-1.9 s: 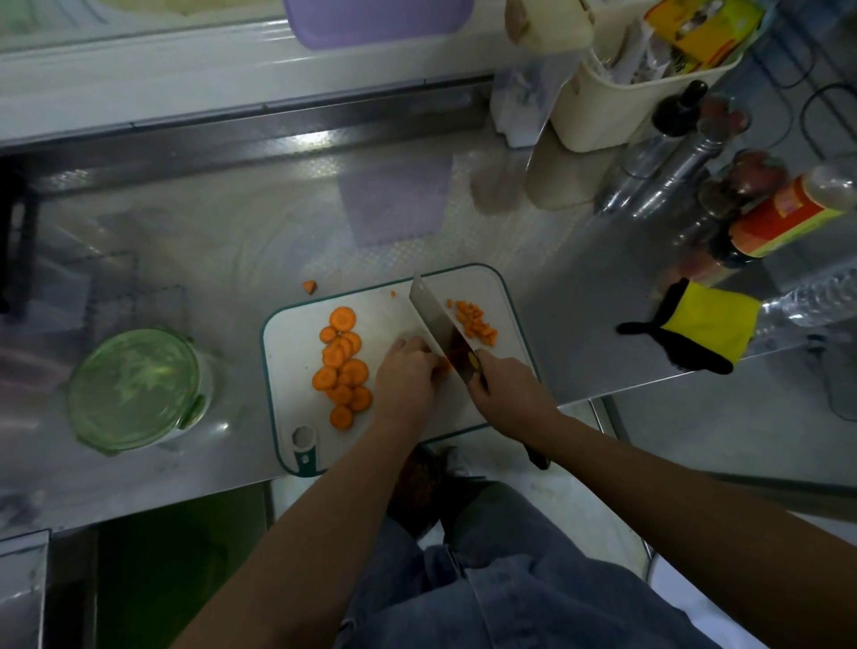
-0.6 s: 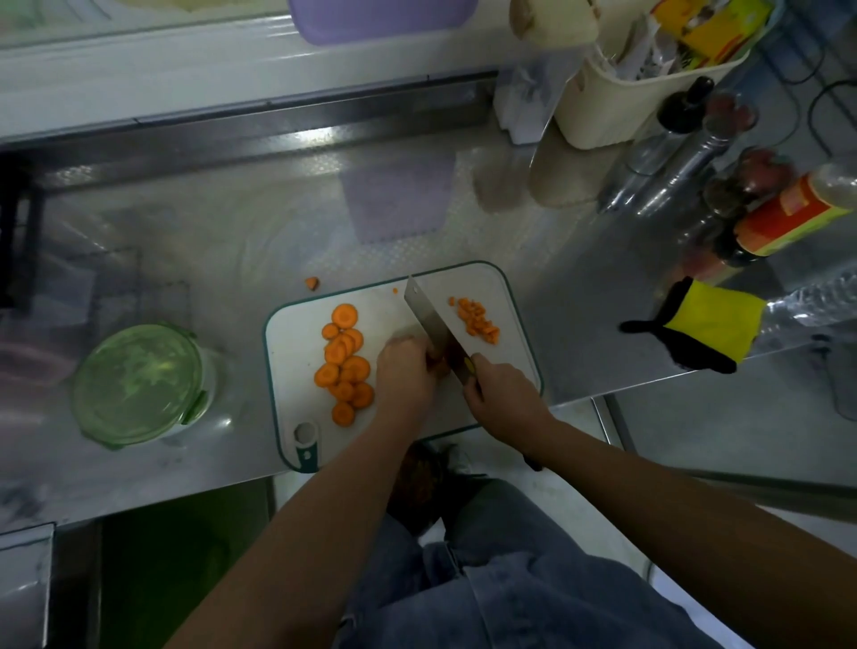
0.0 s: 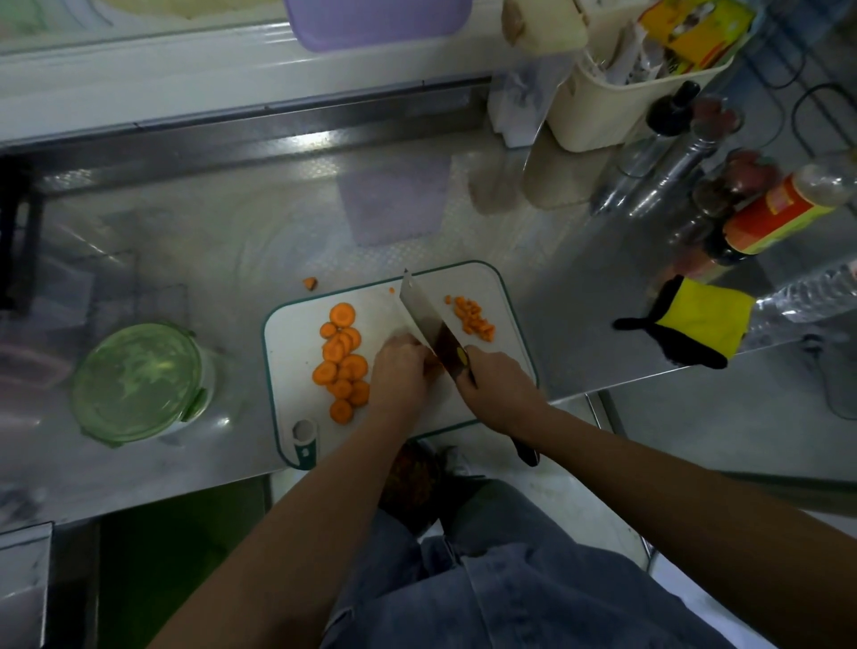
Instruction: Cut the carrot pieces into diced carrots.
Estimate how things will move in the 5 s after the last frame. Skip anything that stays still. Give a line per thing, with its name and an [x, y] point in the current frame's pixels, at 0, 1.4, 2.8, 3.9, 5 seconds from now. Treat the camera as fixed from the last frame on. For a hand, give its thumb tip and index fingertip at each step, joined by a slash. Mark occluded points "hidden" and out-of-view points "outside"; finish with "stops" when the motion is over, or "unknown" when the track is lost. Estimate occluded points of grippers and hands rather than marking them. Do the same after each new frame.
black-handled kitchen cleaver: [446, 344] [443, 351] [434, 345] [431, 349] [428, 354]
left hand: [434, 361]/[430, 366] [426, 360]/[433, 360] [425, 364]/[428, 362] [421, 369]/[418, 362] [406, 370]/[417, 366]
right hand: [459, 368]/[468, 374] [458, 376]/[461, 366] [447, 370]/[449, 339] [443, 372]/[446, 337] [442, 375]/[443, 355]

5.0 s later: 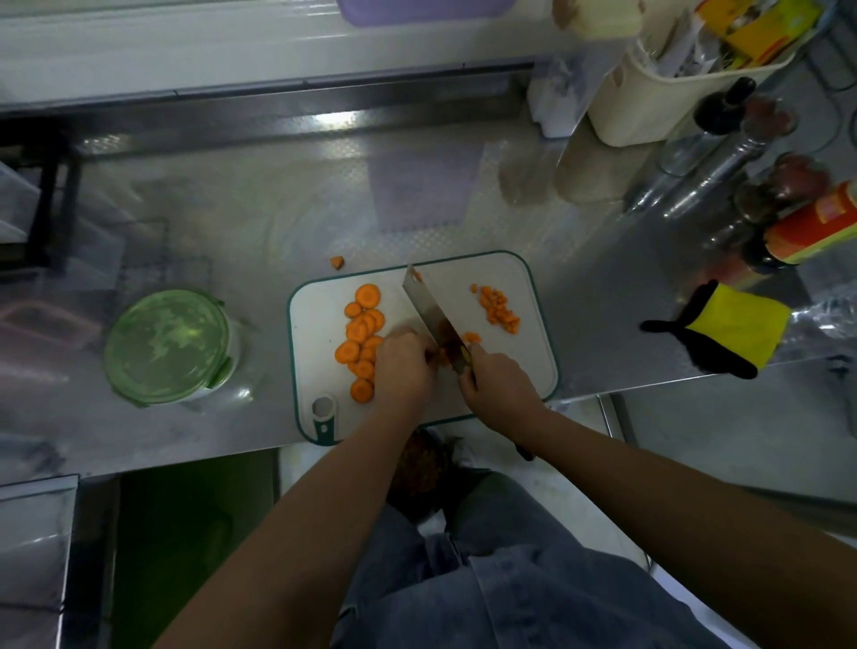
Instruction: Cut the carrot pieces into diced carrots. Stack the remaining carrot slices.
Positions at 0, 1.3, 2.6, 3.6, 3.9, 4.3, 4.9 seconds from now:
black-handled kitchen cleaver: [451, 341] [456, 331] [511, 308] [460, 325] [459, 326] [447, 321] [467, 303]
pile of diced carrot: [497, 309] [497, 309] [493, 328] [497, 301] [500, 303] [497, 301] [505, 311]
left hand: [428, 355]/[438, 352] [431, 350]/[434, 356] [455, 345]/[454, 337] [442, 309]/[454, 334] [438, 309]/[452, 336] [420, 305]/[433, 328] [451, 284]/[467, 318]
right hand: [464, 363]/[466, 344] [464, 354]/[468, 338] [511, 326]/[515, 344] [490, 326]/[479, 290] [493, 326]/[488, 290] [488, 325]/[467, 297] [478, 342]/[475, 313]

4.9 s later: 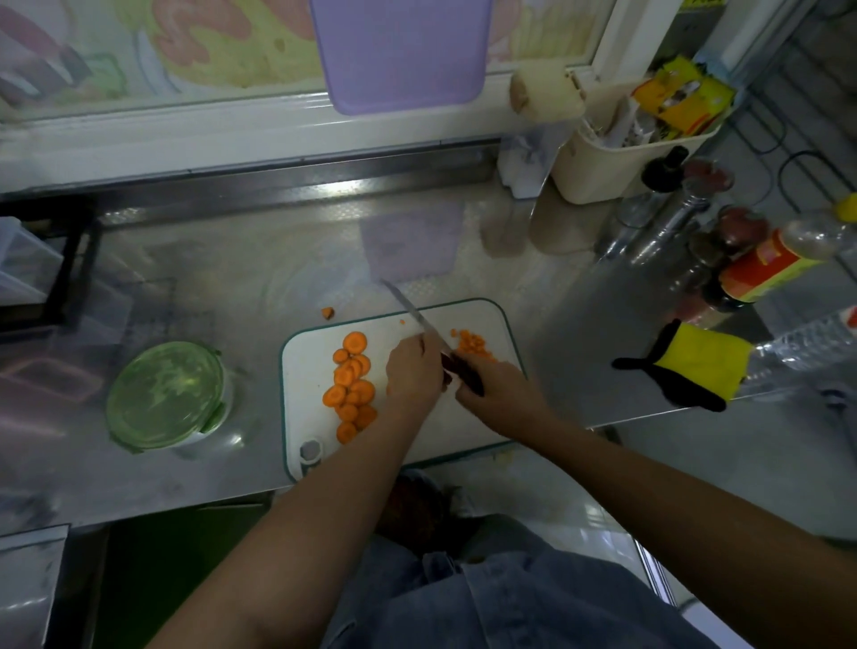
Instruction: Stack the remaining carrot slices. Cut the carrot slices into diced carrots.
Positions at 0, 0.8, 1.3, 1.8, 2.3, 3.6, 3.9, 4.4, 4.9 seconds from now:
black-handled kitchen cleaver: [443, 345] [512, 331] [469, 348] [478, 364] [430, 359] [435, 361] [434, 360] [434, 359] [428, 364]
pile of diced carrot: [470, 344] [470, 344] [472, 379] [473, 365] [474, 354] stops
small stack of carrot slices: hidden [396, 389] [396, 388] [397, 388] [397, 388] [396, 389] [382, 369] [396, 377] [407, 392]
left hand: [428, 328]/[444, 360] [462, 356]/[460, 353] [420, 368]/[414, 365] [396, 390]/[385, 377] [334, 359]/[335, 353] [398, 396]/[396, 385] [380, 379]/[365, 370] [400, 376]/[393, 362] [402, 391]/[387, 385]
right hand: [454, 381]/[451, 355] [515, 353]/[513, 358] [480, 370]/[476, 378] [484, 389]/[488, 399] [427, 360]/[424, 361] [434, 364]/[429, 370] [434, 363]/[428, 368] [436, 366]/[433, 368] [445, 384]/[453, 394]

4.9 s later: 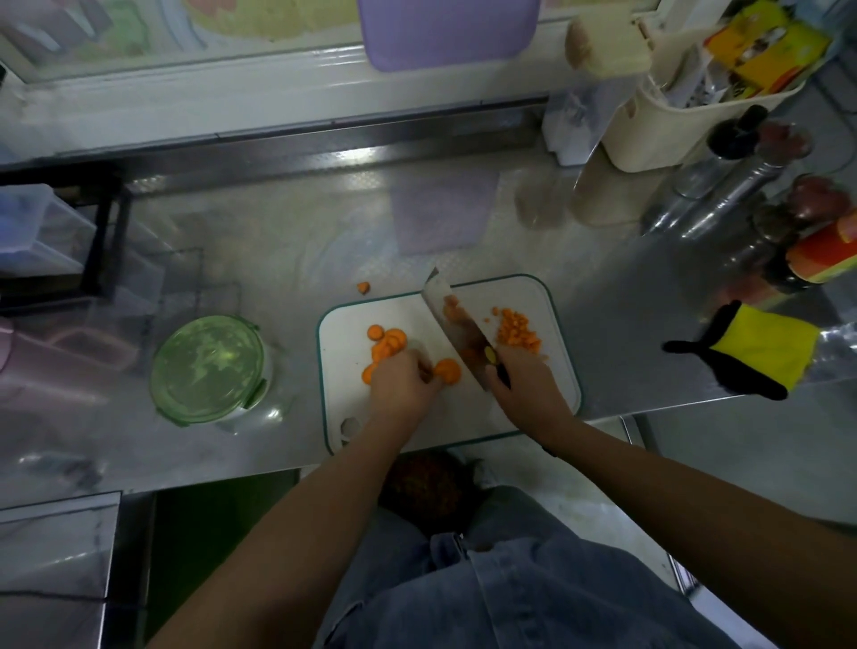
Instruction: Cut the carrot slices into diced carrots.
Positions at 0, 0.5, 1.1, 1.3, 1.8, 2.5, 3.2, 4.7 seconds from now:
black-handled kitchen cleaver: [473, 344] [466, 356] [464, 355] [463, 359] [449, 346] [456, 361] [457, 366] [448, 373]
left hand: [443, 371]/[427, 364] [439, 368]/[434, 366] [448, 366]/[442, 372] [446, 364]/[441, 369] [449, 366]/[441, 372] [448, 367]/[441, 377] [440, 367]/[437, 373] [435, 373]/[436, 386]
right hand: [489, 365]/[499, 376] [479, 381]/[480, 365] [480, 372]/[477, 356] [481, 377]/[478, 361] [465, 365]/[466, 363] [474, 381]/[474, 376] [475, 386]/[477, 381] [461, 409]/[445, 353]

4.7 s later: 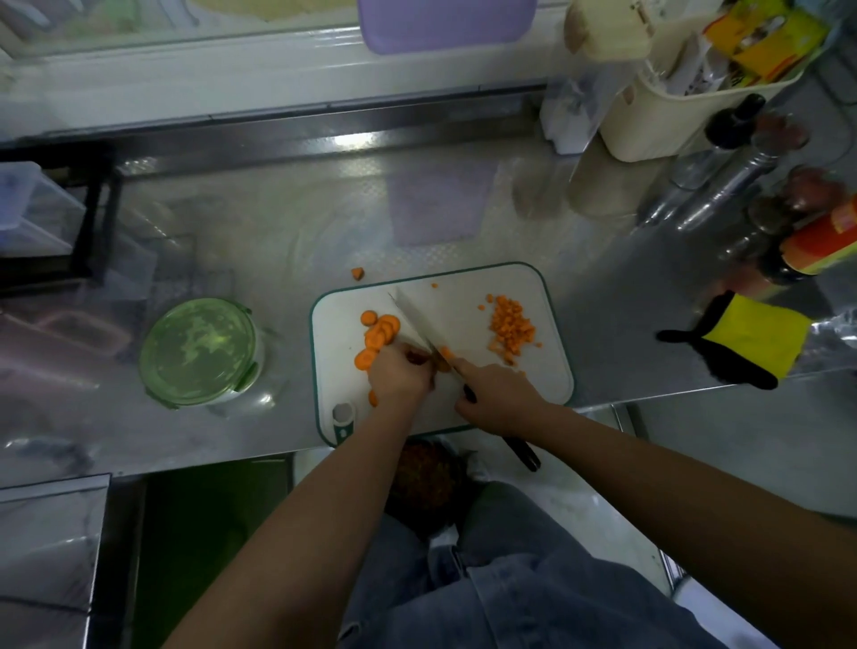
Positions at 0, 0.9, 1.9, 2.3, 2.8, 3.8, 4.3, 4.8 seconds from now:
black-handled kitchen cleaver: [442, 359] [512, 331] [497, 341] [485, 344] [475, 347] [467, 350] [469, 343] [461, 347]
small stack of carrot slices: [441, 359] [462, 364] [455, 353] [452, 355] stops
left hand: [428, 360]/[429, 372] [452, 377]/[472, 351] [445, 359]/[458, 343] [451, 361]/[444, 336] [443, 357]/[450, 355] [439, 352]/[446, 353] stops
right hand: [454, 395]/[438, 339] [515, 359]/[515, 361] [499, 371]/[499, 354] [493, 370]/[494, 341] [488, 360]/[488, 349] [479, 369]/[480, 358] [481, 360]/[482, 355] [471, 365]/[474, 357]

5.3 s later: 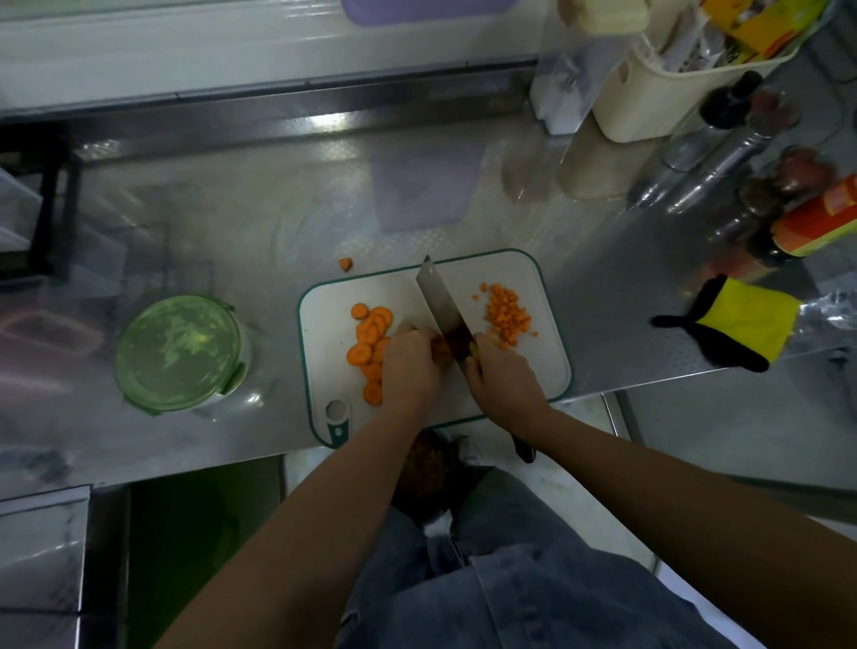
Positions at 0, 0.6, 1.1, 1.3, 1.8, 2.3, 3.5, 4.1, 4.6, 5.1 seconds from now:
black-handled kitchen cleaver: [458, 336] [452, 334] [447, 337] [449, 336] [452, 331] [447, 337] [442, 338] [459, 332] [490, 335] [469, 328]
left hand: [437, 349]/[438, 348] [436, 348]/[435, 357] [435, 346]/[435, 348] [435, 346]/[435, 347] [438, 349]/[432, 347] [430, 350]/[432, 344] [426, 353]/[431, 346] [427, 348]/[427, 345] [408, 354]/[409, 349] [379, 343]/[383, 339]
right hand: [469, 354]/[471, 348] [466, 351]/[467, 341] [457, 353]/[458, 330] [459, 352]/[462, 332] [462, 347]/[466, 346] [455, 353]/[457, 336] [454, 355]/[456, 333] [470, 344]/[471, 340] [498, 347]/[501, 342] [471, 334]/[466, 343]

